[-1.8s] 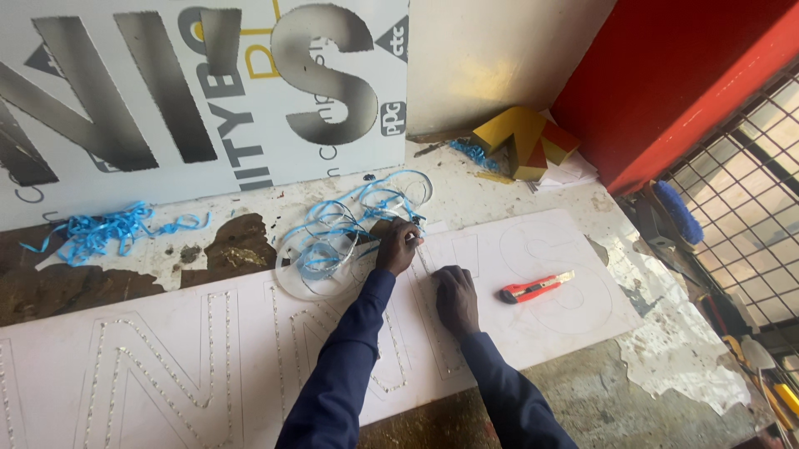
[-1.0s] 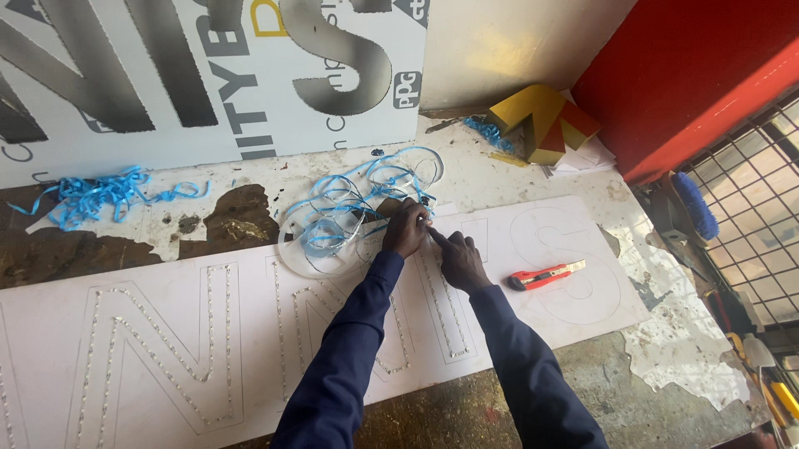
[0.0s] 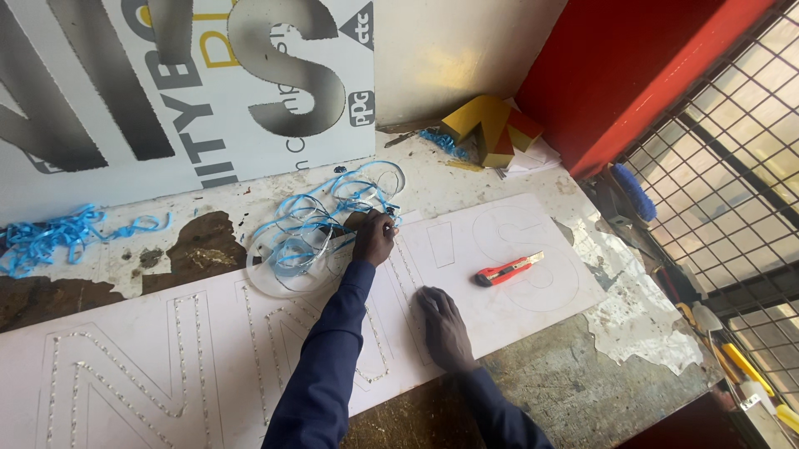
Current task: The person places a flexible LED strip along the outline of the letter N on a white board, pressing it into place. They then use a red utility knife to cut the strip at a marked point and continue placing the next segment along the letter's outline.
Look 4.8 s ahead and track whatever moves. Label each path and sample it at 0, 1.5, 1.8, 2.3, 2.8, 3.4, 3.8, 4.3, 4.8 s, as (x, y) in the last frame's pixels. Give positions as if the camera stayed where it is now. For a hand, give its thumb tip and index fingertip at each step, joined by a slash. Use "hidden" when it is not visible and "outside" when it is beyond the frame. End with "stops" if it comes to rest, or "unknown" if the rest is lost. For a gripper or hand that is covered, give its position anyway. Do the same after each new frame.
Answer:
left hand: (389, 229)/(391, 228) (393, 224)/(390, 227) (390, 225)/(389, 228) (393, 227)/(387, 232) (393, 234)/(387, 234) (378, 234)/(377, 218) (377, 239)/(376, 231) stops
right hand: (433, 317)/(418, 291) (393, 239)/(400, 234) (395, 239)/(396, 239) (394, 242)/(396, 237) (398, 241)/(396, 245) (398, 241)/(396, 242) (397, 243)/(395, 240) (398, 242)/(396, 240) (401, 249)/(394, 247)

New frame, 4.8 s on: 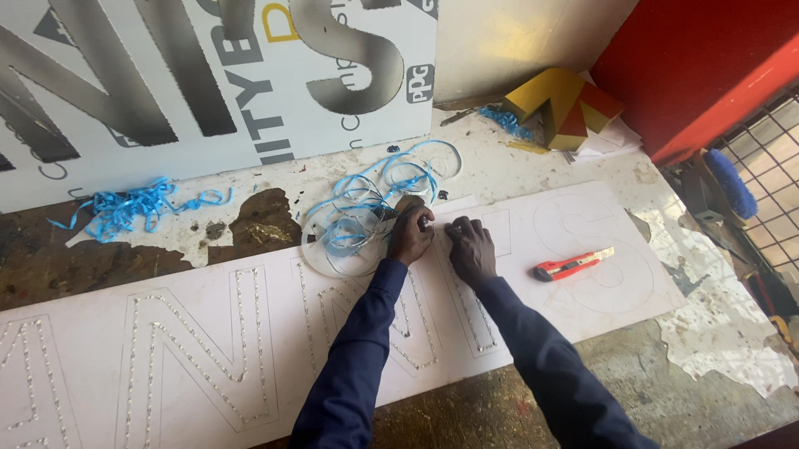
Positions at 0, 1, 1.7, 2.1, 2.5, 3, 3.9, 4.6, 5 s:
red utility knife: (571, 264) (571, 264) (571, 264) (571, 264) (571, 264) (571, 264) (576, 266) (487, 244) (454, 259)
left hand: (431, 228)/(432, 221) (413, 224)/(422, 216) (422, 233)/(429, 228) (423, 233)/(421, 235) (385, 226)/(386, 225) (429, 240)/(427, 231) (425, 237)/(427, 234) stops
right hand: (454, 236)/(447, 234) (460, 258)/(439, 234) (456, 254)/(440, 232) (459, 252)/(442, 231) (457, 250)/(441, 230) (467, 268)/(452, 244) (567, 266)/(571, 268) (488, 273)/(492, 253) (449, 282)/(458, 253)

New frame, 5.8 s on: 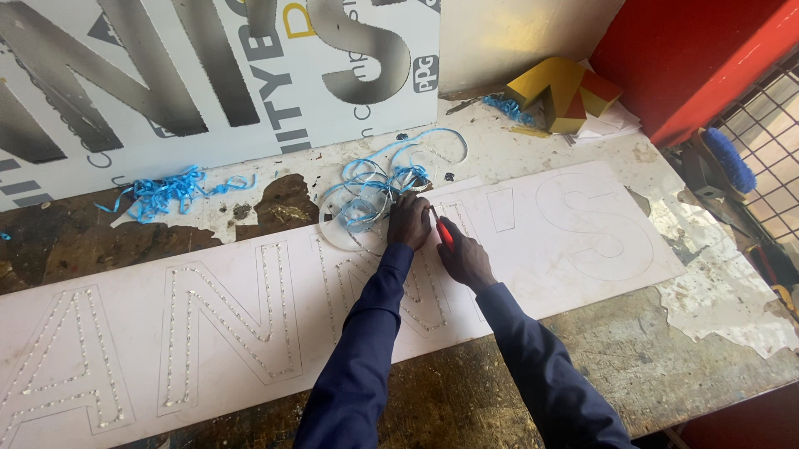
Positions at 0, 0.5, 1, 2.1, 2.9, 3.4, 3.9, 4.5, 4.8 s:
red utility knife: (444, 234) (443, 234) (442, 233) (442, 240) (478, 230) (500, 223) stops
right hand: (437, 246)/(441, 217) (437, 246)/(439, 217) (437, 246)/(438, 217) (439, 254)/(437, 224) (484, 222)/(489, 192) (447, 221)/(439, 202) (456, 240)/(450, 211) (452, 235)/(442, 214) (453, 234)/(444, 213)

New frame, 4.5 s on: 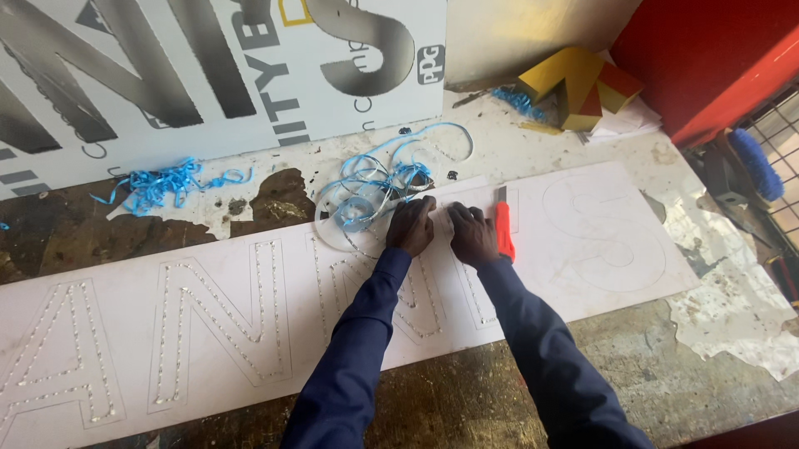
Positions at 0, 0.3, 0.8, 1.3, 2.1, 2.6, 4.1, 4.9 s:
red utility knife: (503, 224) (503, 224) (505, 226) (511, 227) (484, 166) stops
LED strip with blue backing: (381, 185) (381, 183) (383, 185) (386, 184) (390, 194) (394, 202) (395, 196) (395, 194)
left hand: (426, 216)/(435, 207) (428, 214)/(439, 199) (436, 219)/(444, 205) (430, 211)/(439, 196) (467, 257)/(485, 242) (476, 259)/(484, 250) (501, 188)/(497, 189) (500, 198)/(499, 196)
right hand: (455, 234)/(445, 212) (456, 233)/(447, 212) (494, 262)/(493, 246) (498, 255)/(507, 234) (467, 256)/(469, 247) (530, 246)/(529, 246) (511, 248)/(509, 244) (511, 252)/(509, 246)

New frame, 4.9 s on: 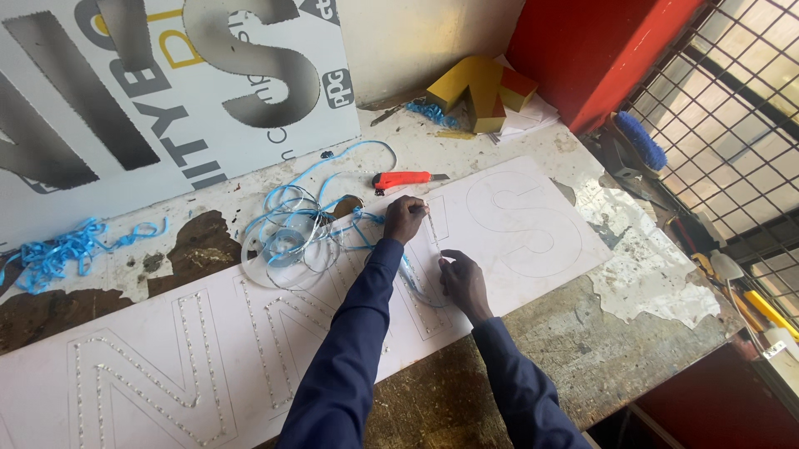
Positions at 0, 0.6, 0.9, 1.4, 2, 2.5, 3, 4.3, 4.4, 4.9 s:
left hand: (428, 208)/(427, 206) (428, 208)/(428, 205) (429, 209)/(428, 205) (426, 206)/(426, 205) (427, 206)/(424, 203) (427, 205)/(424, 203) (433, 188)/(430, 177) (446, 227)/(448, 226) stops
right hand: (442, 259)/(440, 253) (440, 257)/(441, 252) (440, 259)/(441, 253) (440, 259)/(440, 254) (440, 259)/(440, 253) (440, 259)/(440, 253) (443, 245)/(441, 251) (466, 249)/(462, 243) (463, 253)/(459, 242) (455, 256)/(445, 242)

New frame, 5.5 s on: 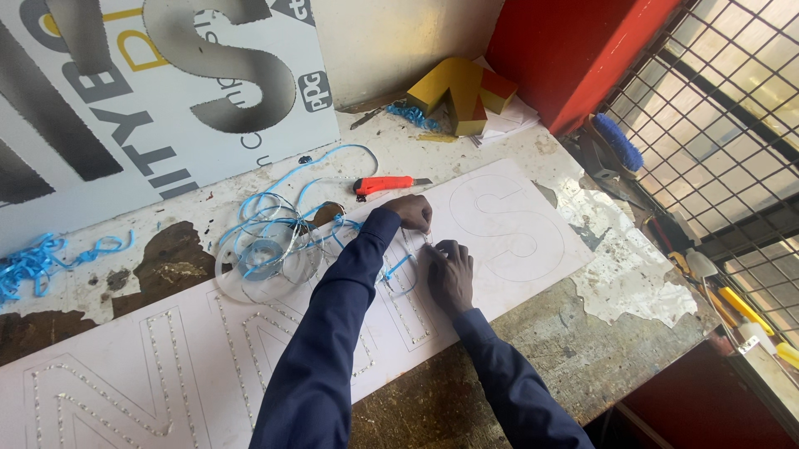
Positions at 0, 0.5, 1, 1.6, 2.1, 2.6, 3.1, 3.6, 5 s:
left hand: (427, 233)/(429, 228) (428, 215)/(429, 210) (425, 215)/(430, 209) (428, 215)/(429, 207) (426, 211)/(431, 209) (426, 213)/(431, 209) (426, 212)/(430, 208) (422, 209)/(428, 206) (423, 215)/(433, 212)

